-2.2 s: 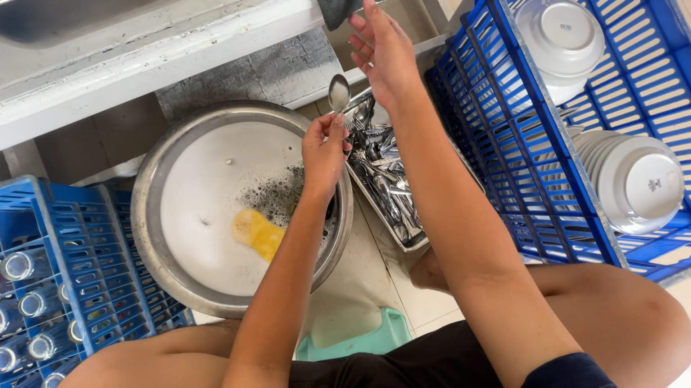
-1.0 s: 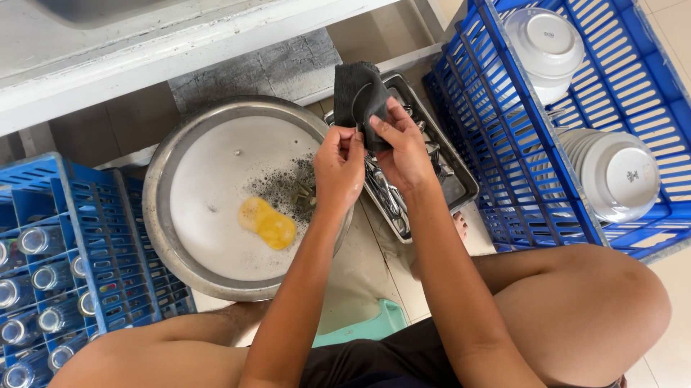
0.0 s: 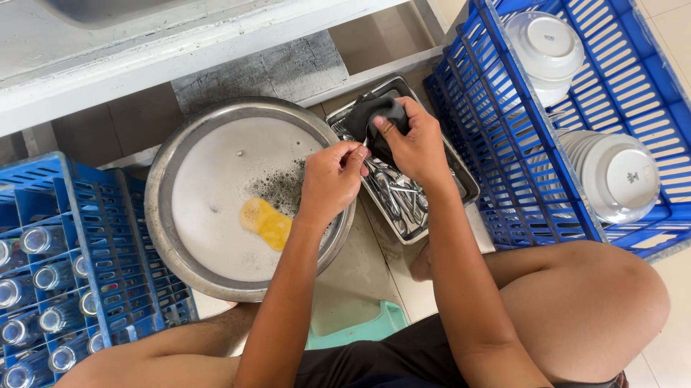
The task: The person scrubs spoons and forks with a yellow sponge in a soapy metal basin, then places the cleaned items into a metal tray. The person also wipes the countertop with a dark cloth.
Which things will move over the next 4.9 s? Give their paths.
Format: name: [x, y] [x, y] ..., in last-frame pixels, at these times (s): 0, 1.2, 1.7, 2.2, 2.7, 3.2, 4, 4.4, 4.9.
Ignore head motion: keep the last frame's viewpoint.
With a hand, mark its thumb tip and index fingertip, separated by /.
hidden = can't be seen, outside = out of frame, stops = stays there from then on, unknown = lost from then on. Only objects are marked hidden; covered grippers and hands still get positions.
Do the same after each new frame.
metal spoon: [366, 140] [374, 131] [394, 87] [367, 96] [348, 121] [345, 124] [339, 108] [341, 108] [318, 104]
dark cloth: [376, 116] [382, 105] [378, 110] [371, 131] [365, 158] [366, 162] [359, 167] [361, 157] [346, 170]
left hand: [361, 152]/[369, 157] [360, 145]/[375, 156] [371, 151]/[382, 166] [331, 123]/[345, 123] [351, 131]/[357, 131] [351, 126]/[361, 128] [348, 117]/[356, 121] [354, 119]/[361, 122] [326, 110]/[336, 110]
right hand: [380, 114]/[382, 112] [397, 92]/[388, 92] [391, 94]/[378, 103] [377, 111]/[370, 118] [364, 136]/[354, 145] [361, 136]/[361, 157] [348, 152]/[353, 166] [352, 141]/[357, 154] [343, 158]/[350, 166]

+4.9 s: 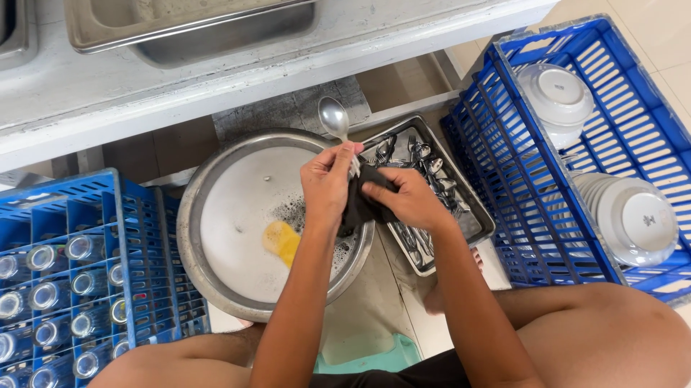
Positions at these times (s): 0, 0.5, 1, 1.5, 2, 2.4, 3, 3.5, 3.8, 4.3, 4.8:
metal spoon: [343, 138] [350, 140] [351, 140] [341, 130] [343, 81] [306, 11] outside outside stops
dark cloth: [365, 197] [367, 206] [364, 200] [358, 201] [366, 160] [333, 90] [323, 68] [373, 88] [380, 32] [402, 24] [396, 25]
left hand: [352, 143]/[360, 144] [357, 141]/[363, 144] [355, 142]/[362, 144] [346, 133]/[354, 134] [347, 124]/[360, 130] [297, 127]/[308, 113] [294, 133]/[320, 113] [316, 134]/[335, 125] [323, 138]/[338, 128] [337, 139]/[351, 132] [342, 141]/[356, 137]
right hand: [363, 186]/[369, 193] [362, 199]/[370, 204] [355, 194]/[364, 199] [349, 199]/[356, 201] [355, 151]/[359, 167] [321, 54]/[321, 76] [313, 7]/[313, 39] [386, 76]/[385, 72] [401, 28]/[406, 34] [406, 61]/[417, 46] [403, 46]/[423, 28]

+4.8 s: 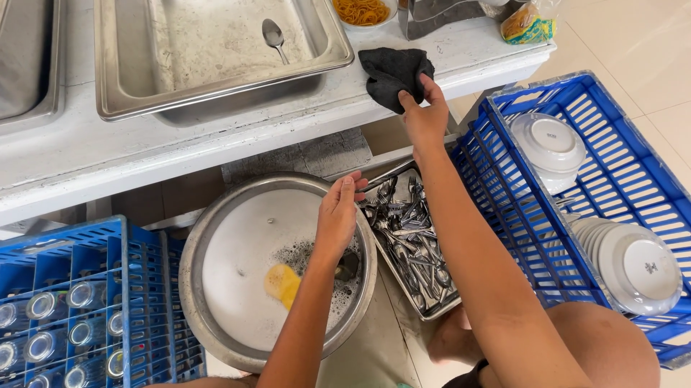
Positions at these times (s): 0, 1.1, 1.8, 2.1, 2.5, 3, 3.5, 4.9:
yellow sponge: [283, 283] [283, 283] [291, 281] [308, 262] [337, 253] [343, 255] [334, 256] [312, 254]
left hand: [347, 178]/[360, 173] [308, 237]/[305, 228] [290, 276]/[290, 271] [301, 282]/[295, 275] [334, 284]/[335, 281] [337, 294]/[336, 284] [318, 264]/[322, 267] [314, 259]/[319, 250]
right hand: [402, 94]/[419, 78] [339, 228]/[346, 206] [308, 292]/[318, 255] [329, 262]/[337, 234] [359, 252]/[358, 229] [362, 259]/[359, 231] [350, 264]/[349, 231] [334, 260]/[321, 239]

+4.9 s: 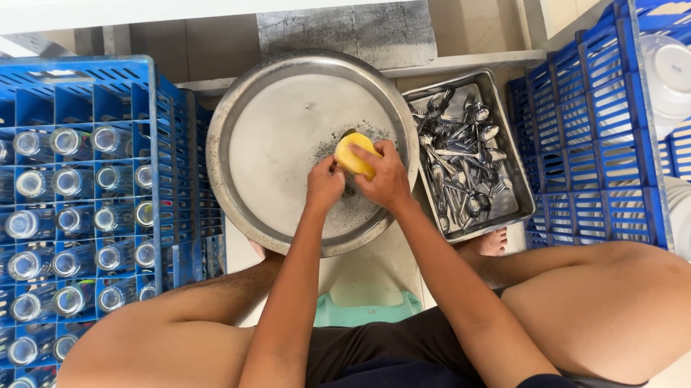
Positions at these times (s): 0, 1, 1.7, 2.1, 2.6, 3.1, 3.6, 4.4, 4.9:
yellow sponge: [355, 154] [365, 155] [361, 150] [376, 139] [374, 140] [360, 138] [362, 138] [371, 130] [376, 126]
metal spoon: [337, 167] [354, 146] [354, 141] [359, 164] [359, 162] [359, 127] [362, 127] [360, 157] [362, 156]
left hand: [339, 167]/[346, 158] [348, 159]/[356, 156] [347, 164]/[357, 162] [355, 169]/[366, 173] [357, 167]/[366, 175] [350, 165]/[359, 162] [349, 163]/[358, 165] [360, 163]/[368, 163] [356, 169]/[366, 176]
right hand: [360, 173]/[352, 147] [376, 150]/[358, 148] [358, 155]/[357, 142] [368, 135]/[380, 136] [366, 134]/[380, 133] [351, 134]/[357, 137] [356, 140]/[362, 133] [374, 110]/[368, 133] [375, 116]/[374, 124]

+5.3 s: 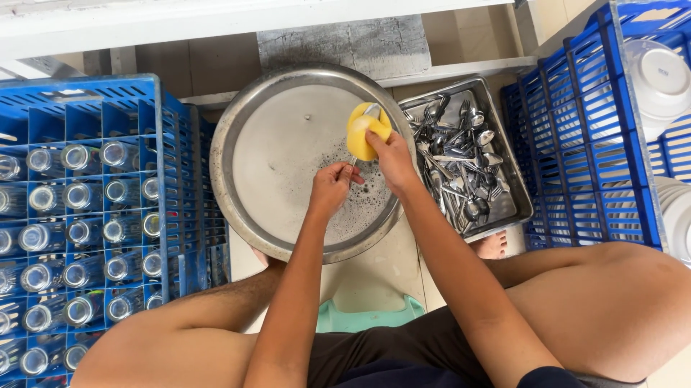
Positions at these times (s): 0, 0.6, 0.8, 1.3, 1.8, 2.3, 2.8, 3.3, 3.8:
yellow sponge: [367, 131] [350, 170] [352, 174] [362, 173] [378, 146] [375, 150] [388, 141] [360, 194] [366, 211]
metal spoon: [356, 154] [341, 148] [341, 144] [337, 126] [342, 135] [347, 144] [352, 152] [356, 156] [373, 178]
left hand: [349, 167]/[361, 172] [351, 144]/[354, 146] [347, 141]/[353, 145] [334, 141]/[333, 129] [361, 165]/[364, 166] [356, 170]/[362, 173] [345, 169]/[350, 167] [360, 157]/[359, 155] [379, 171]/[376, 169]
right hand: [365, 128]/[366, 131] [344, 172]/[343, 170] [346, 173]/[342, 170] [358, 169]/[357, 173] [374, 143]/[385, 143] [372, 157]/[378, 150] [381, 140]/[386, 148] [360, 203]/[368, 186] [364, 221]/[374, 208]

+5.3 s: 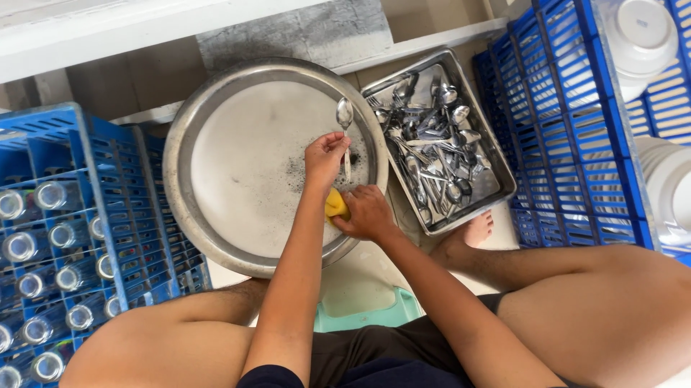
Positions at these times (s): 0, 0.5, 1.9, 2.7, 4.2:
yellow sponge: [335, 204] [325, 200] [338, 200] [324, 168] [327, 123]
metal spoon: [345, 136] [415, 143] hidden hidden hidden
metal spoon: hidden hidden hidden [283, 143] [315, 156]
left hand: [349, 139]/[345, 136] [412, 167]/[413, 152] [319, 194]/[321, 191] [241, 143]/[243, 146] [310, 162]/[321, 169]
right hand: [333, 217]/[343, 198] [340, 209]/[347, 201] [334, 212]/[346, 194] [320, 173]/[326, 161] [324, 129]/[339, 130]

